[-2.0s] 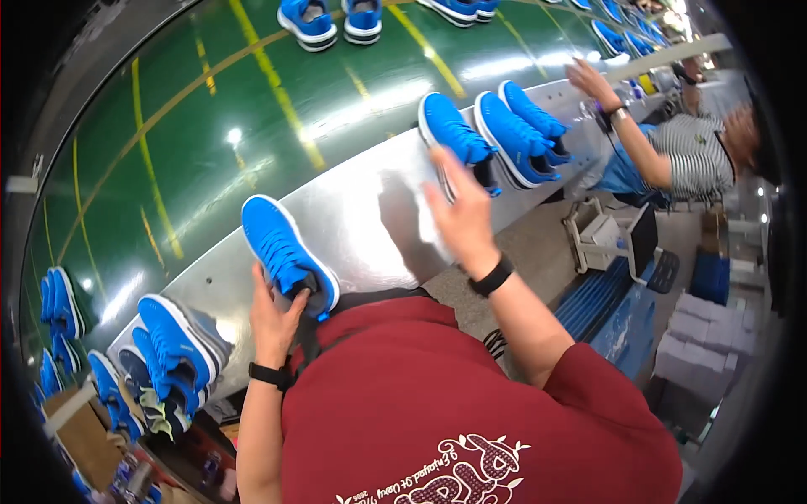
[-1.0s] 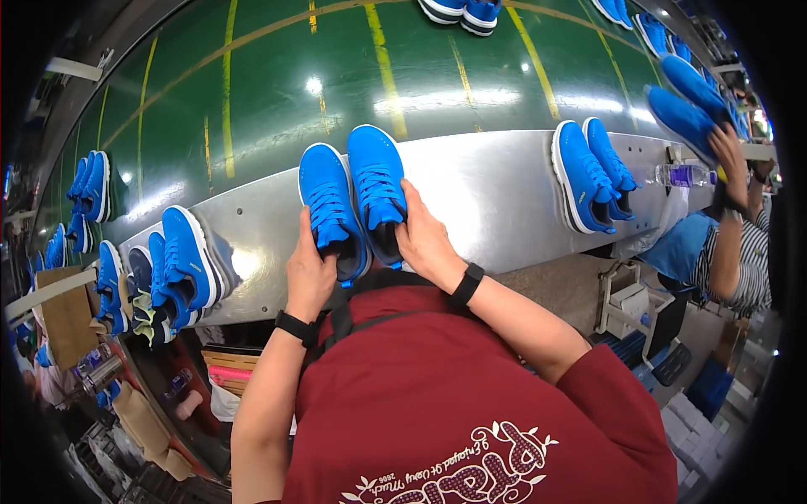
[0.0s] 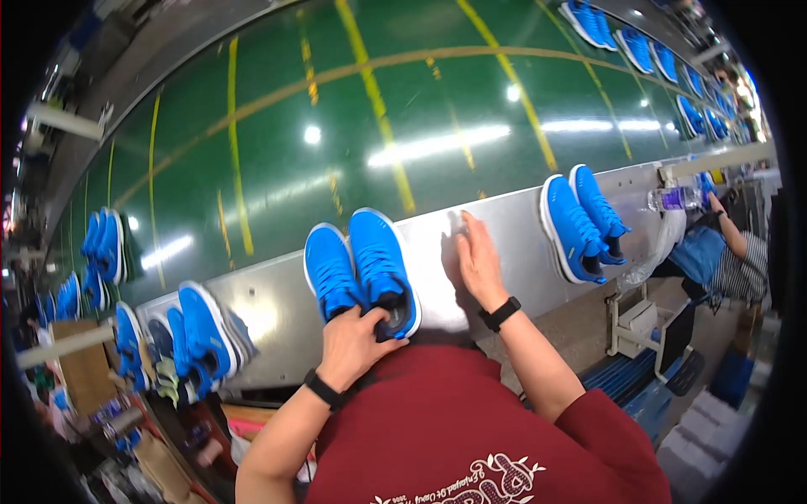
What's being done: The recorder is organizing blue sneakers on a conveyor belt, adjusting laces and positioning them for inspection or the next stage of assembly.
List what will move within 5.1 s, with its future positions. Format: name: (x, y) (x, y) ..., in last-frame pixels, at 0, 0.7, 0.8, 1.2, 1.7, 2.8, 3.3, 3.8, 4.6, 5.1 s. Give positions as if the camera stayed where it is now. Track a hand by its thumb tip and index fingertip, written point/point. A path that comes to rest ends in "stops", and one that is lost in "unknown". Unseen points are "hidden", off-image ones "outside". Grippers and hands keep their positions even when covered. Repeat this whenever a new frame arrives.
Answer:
blue sneaker with white sole: (333, 273) (410, 45) (430, 59) stops
blue sneaker with white sole: (383, 270) (456, 54) (475, 61) stops
blue sneaker with white sole: hidden hidden hidden (106, 237) (106, 237) (106, 237) (111, 252) (213, 277) (286, 283) (286, 283)
blue sneaker with white sole: hidden hidden hidden (118, 241) (118, 241) (118, 241) (128, 237) (237, 256) (343, 273) (347, 269)
left hand: (401, 344)/(383, 321) (444, 112)/(431, 76) (435, 117)/(435, 80) (395, 275)/(392, 250) (316, 350)/(307, 337) (141, 273)/(130, 263) (148, 255)/(140, 255) (260, 275)/(252, 262) (394, 327)/(385, 313) (399, 337)/(387, 319)
right hand: (462, 239)/(467, 211) (465, 226)/(485, 202) (465, 227)/(485, 201) (492, 210)/(508, 189) (491, 212)/(501, 189) (368, 315)/(379, 280) (354, 312)/(366, 280) (345, 273)/(356, 246) (371, 279)/(365, 255) (381, 286)/(374, 264)

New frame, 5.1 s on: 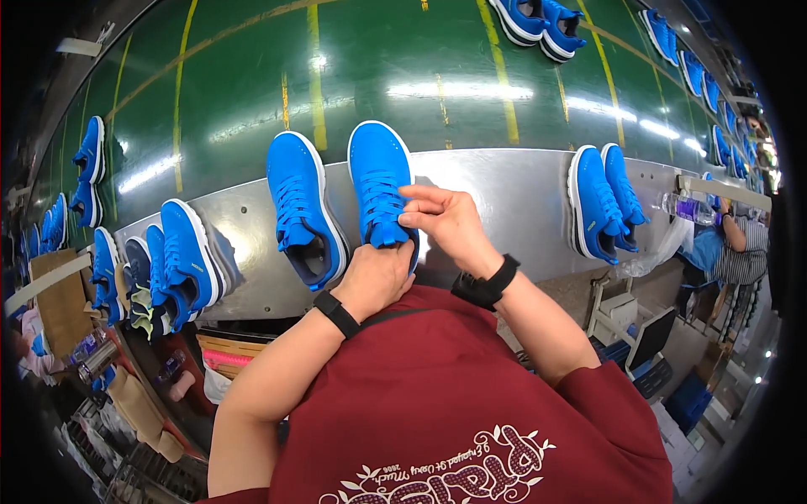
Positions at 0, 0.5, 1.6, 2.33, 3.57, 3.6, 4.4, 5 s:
blue sneaker with white sole: (382, 189) (384, 186) (394, 208) (392, 205) (392, 213) (393, 213) (393, 208) (400, 211)
left hand: (410, 277)/(401, 254) (412, 278)/(403, 258) (379, 222)/(376, 202) (372, 225)/(374, 206) (380, 230)/(381, 218) (382, 231)/(385, 222) (400, 285)/(393, 213) (382, 251)/(374, 191)
right hand: (406, 217)/(401, 191) (414, 201)/(402, 184) (417, 245)/(422, 189) (419, 247)/(417, 194) (416, 246)/(426, 197) (416, 246)/(426, 197) (422, 246)/(428, 194) (423, 245)/(403, 225)

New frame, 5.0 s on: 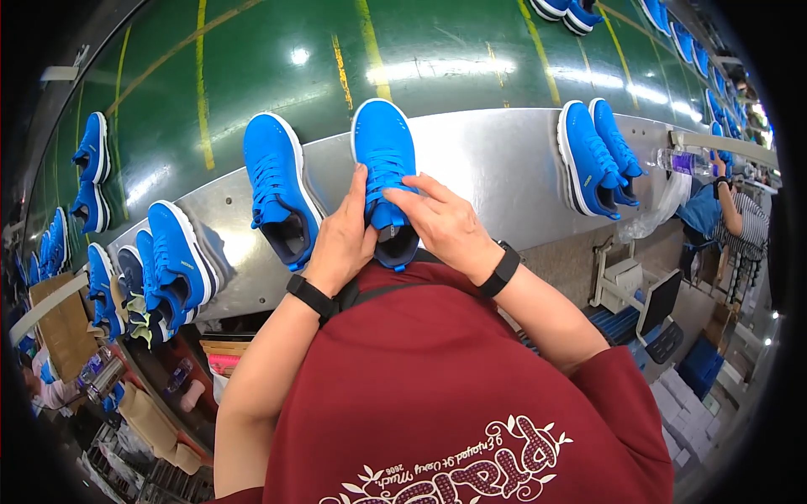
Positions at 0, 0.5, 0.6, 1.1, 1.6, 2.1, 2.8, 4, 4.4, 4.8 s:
blue sneaker with white sole: (280, 189) (280, 189) (280, 189) (280, 189) (280, 189) (280, 189) (306, 173) (315, 173) stops
blue sneaker with white sole: (386, 180) (394, 180) (396, 183) (398, 175) (389, 179) (439, 161) stops
left hand: (372, 225)/(357, 164) (369, 225)/(373, 169) (389, 223)/(371, 163) (388, 220)/(404, 193) (387, 221)/(394, 185) (278, 243)/(267, 223) (327, 228)/(324, 200) (279, 220)/(266, 190) (304, 211)/(297, 188) (308, 216)/(310, 190)
right hand: (414, 213)/(389, 193) (449, 198)/(441, 163) (439, 203)/(433, 165) (414, 233)/(429, 164) (414, 222)/(413, 164) (466, 197)/(475, 143) (351, 212)/(348, 162) (334, 248)/(331, 236) (338, 245)/(338, 240) (335, 247)/(333, 236)

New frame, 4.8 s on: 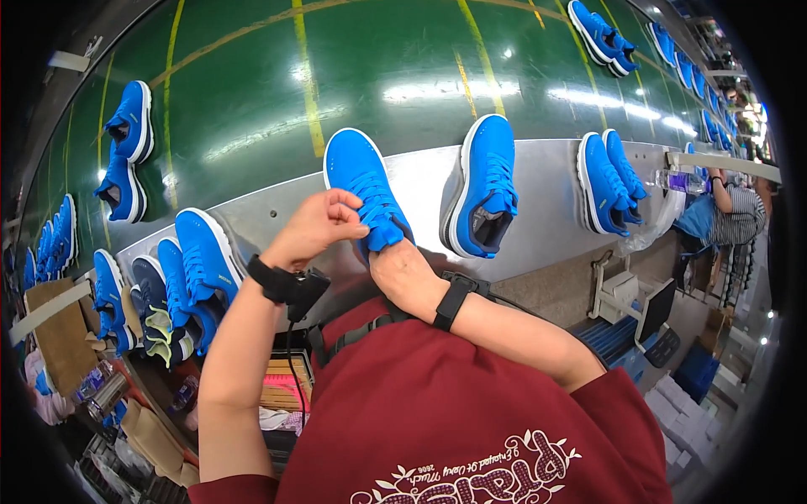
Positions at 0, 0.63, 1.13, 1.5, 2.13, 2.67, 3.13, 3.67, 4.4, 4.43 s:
blue sneaker with white sole: (364, 192) (362, 192) (367, 209) (367, 207) (371, 207) (368, 206) (367, 209) (359, 213) stops
left hand: (364, 235)/(361, 209) (361, 263)/(345, 195) (368, 236)/(343, 189) (372, 236)/(343, 189) (381, 241)/(339, 192) (373, 253)/(335, 201) (354, 224)/(350, 202) (357, 231)/(344, 204) (377, 256)/(357, 198) (388, 268)/(368, 204)
right hand: (379, 265)/(375, 254) (377, 270)/(371, 256) (400, 236)/(393, 205) (401, 232)/(393, 210) (408, 200)/(398, 174) (403, 253)/(400, 188) (405, 243)/(400, 182) (402, 253)/(394, 197) stops

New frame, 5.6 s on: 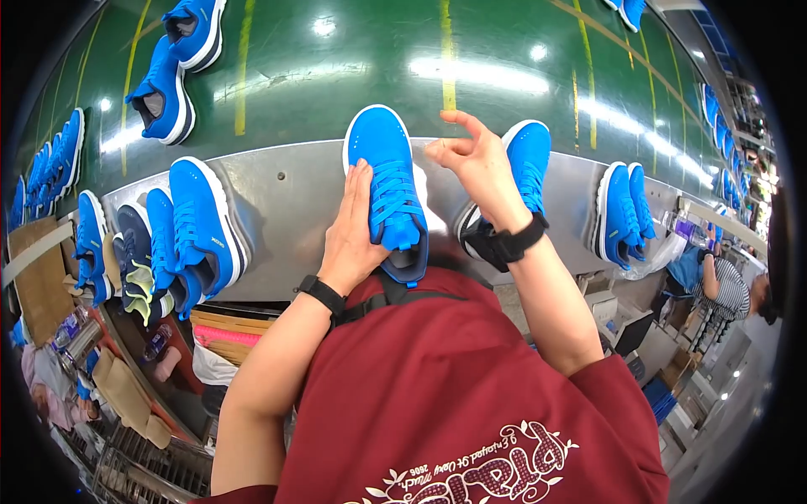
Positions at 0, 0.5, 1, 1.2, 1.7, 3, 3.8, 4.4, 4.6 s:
blue sneaker with white sole: (388, 192) (391, 194) (388, 192) (396, 194) (410, 205) (503, 168) (581, 4) (575, 14) (575, 14)
blue sneaker with white sole: (522, 174) (522, 174) (522, 174) (522, 174) (522, 174) (559, 197) (604, 32) (611, 38) (611, 38)
blue sneaker with white sole: (163, 98) (163, 98) (163, 98) (163, 98) (163, 98) (163, 98) (163, 98) (163, 98) (228, 61)
left hand: (400, 233)/(366, 164) (400, 237)/(365, 164) (396, 232)/(364, 164) (400, 235)/(368, 164) (386, 221)/(352, 165) (480, 264)/(486, 229) (549, 57)/(564, 27) (338, 161)/(328, 122) (275, 119)/(263, 75)
right hand: (433, 147)/(443, 115) (417, 196)/(412, 172) (415, 178)/(427, 144) (403, 189)/(426, 159) (440, 236)/(439, 207) (527, 164)/(548, 148) (528, 182)/(545, 162) (550, 176)/(563, 159) (541, 176)/(557, 159)

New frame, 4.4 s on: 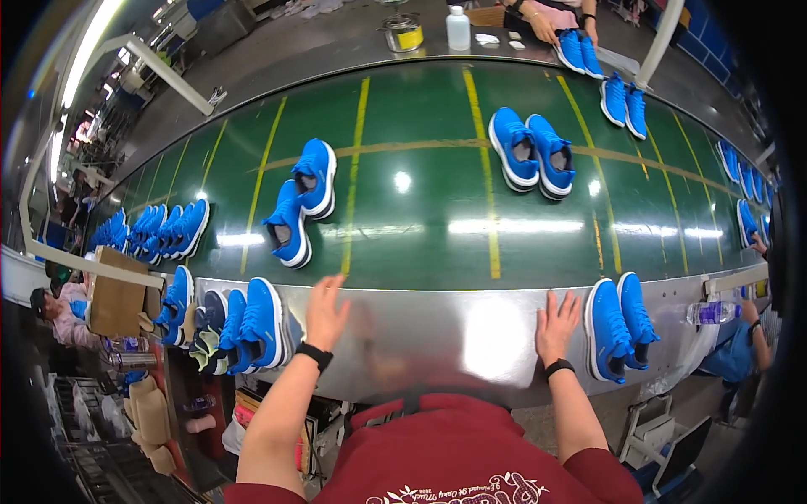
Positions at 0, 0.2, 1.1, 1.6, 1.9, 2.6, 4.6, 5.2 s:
blue sneaker with white sole: (289, 224) (291, 219) (307, 227) (321, 293) (322, 303) stops
blue sneaker with white sole: (315, 178) (315, 178) (325, 215) (354, 301) (382, 313) (405, 327) (422, 335) (421, 324)
left hand: (350, 303)/(343, 275) (314, 268)/(304, 238) (334, 255)/(324, 239) (358, 361)/(346, 331) (403, 361)/(390, 352) (421, 383)/(413, 371) (410, 356)/(412, 340) (402, 357)/(416, 344)
right hand: (542, 312)/(553, 293) (530, 314)/(545, 295) (468, 323)/(488, 302) (460, 316)/(480, 296) (447, 337)/(448, 321) (420, 353)/(419, 333) (435, 364)/(448, 319) (433, 362)/(448, 322)

